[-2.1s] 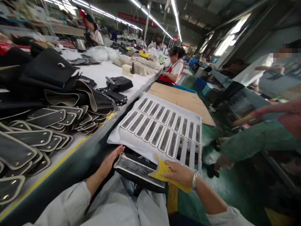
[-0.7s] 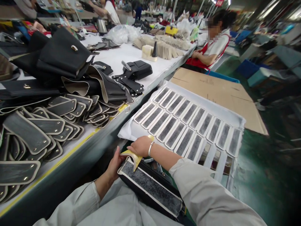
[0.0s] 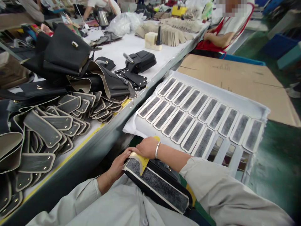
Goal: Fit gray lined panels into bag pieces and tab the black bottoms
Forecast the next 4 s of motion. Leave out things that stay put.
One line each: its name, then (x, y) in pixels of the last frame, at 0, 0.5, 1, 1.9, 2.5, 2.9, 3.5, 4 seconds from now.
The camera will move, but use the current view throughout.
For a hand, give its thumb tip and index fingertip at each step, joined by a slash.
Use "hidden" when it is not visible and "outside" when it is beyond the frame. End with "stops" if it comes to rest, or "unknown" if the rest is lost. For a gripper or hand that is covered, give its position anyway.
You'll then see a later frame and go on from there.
black bag piece with gray lined base: (158, 185) (152, 181) (146, 178) (138, 183) (148, 183) (145, 188) (145, 179) (147, 181)
yellow forked template tool: (142, 159) (159, 167) outside (119, 155) (132, 215) (121, 194) (110, 180) (112, 183)
left hand: (131, 153)/(136, 152) (124, 146)/(136, 150) (124, 153)/(132, 150) (125, 162)/(118, 168) (122, 149)/(134, 149) (128, 151)/(139, 158) (124, 141)/(136, 151) (127, 142)/(136, 154)
right hand: (131, 150)/(140, 152) (151, 152)/(159, 160) (143, 219)/(149, 214) (128, 179)/(128, 161) (124, 205)/(131, 200) (120, 184)/(116, 190) (110, 171)/(110, 174) (112, 176)/(110, 175)

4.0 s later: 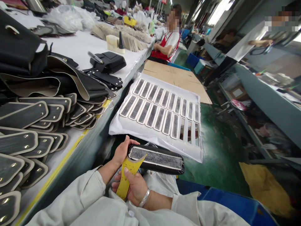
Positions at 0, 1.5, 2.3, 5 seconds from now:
yellow forked template tool: (127, 176) (120, 152) (133, 142) (197, 153)
left hand: (128, 136)/(138, 145) (126, 160)/(130, 151) (128, 150)/(130, 147) (182, 175)/(183, 156)
right hand: (127, 168)/(121, 173) (113, 152)/(114, 148) (123, 141)/(121, 139) (193, 155)/(193, 158)

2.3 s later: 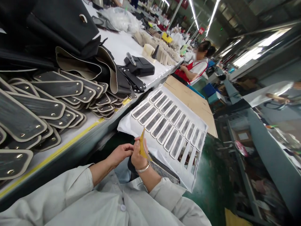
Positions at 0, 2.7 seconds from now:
yellow forked template tool: (143, 147) (192, 180)
left hand: (135, 153)/(136, 150) (175, 197)/(181, 179)
right hand: (135, 143)/(133, 140) (187, 180)/(186, 183)

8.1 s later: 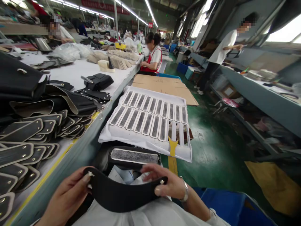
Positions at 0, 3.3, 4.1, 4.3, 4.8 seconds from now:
black bag piece with gray lined base: (134, 158) (134, 158) (143, 154) stops
black bottom panel with white tabs: (123, 196) (133, 157) (133, 155) (132, 154) (132, 152)
right hand: (155, 191)/(148, 170) (159, 159)/(164, 165) (114, 161)/(116, 144) stops

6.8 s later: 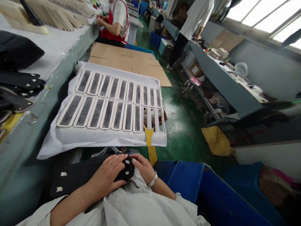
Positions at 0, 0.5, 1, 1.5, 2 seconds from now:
black bag piece with gray lined base: (87, 166) (90, 166) (90, 165) (105, 167) (100, 167)
black bottom panel with white tabs: (92, 175) (96, 175) (98, 177) (102, 174) (96, 175)
left hand: (122, 179)/(124, 171) (123, 178)/(125, 170) (124, 179)/(124, 172) (77, 191)/(82, 173) (79, 190)/(84, 174)
right hand: (132, 160)/(130, 158) (132, 161)/(129, 157) (131, 172)/(130, 157) (131, 170)/(126, 156) (106, 187)/(106, 160)

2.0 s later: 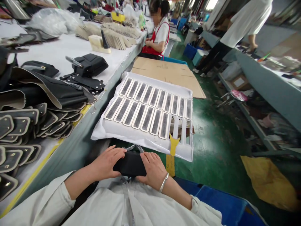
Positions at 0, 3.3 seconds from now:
left hand: (118, 171)/(124, 160) (119, 147)/(121, 134)

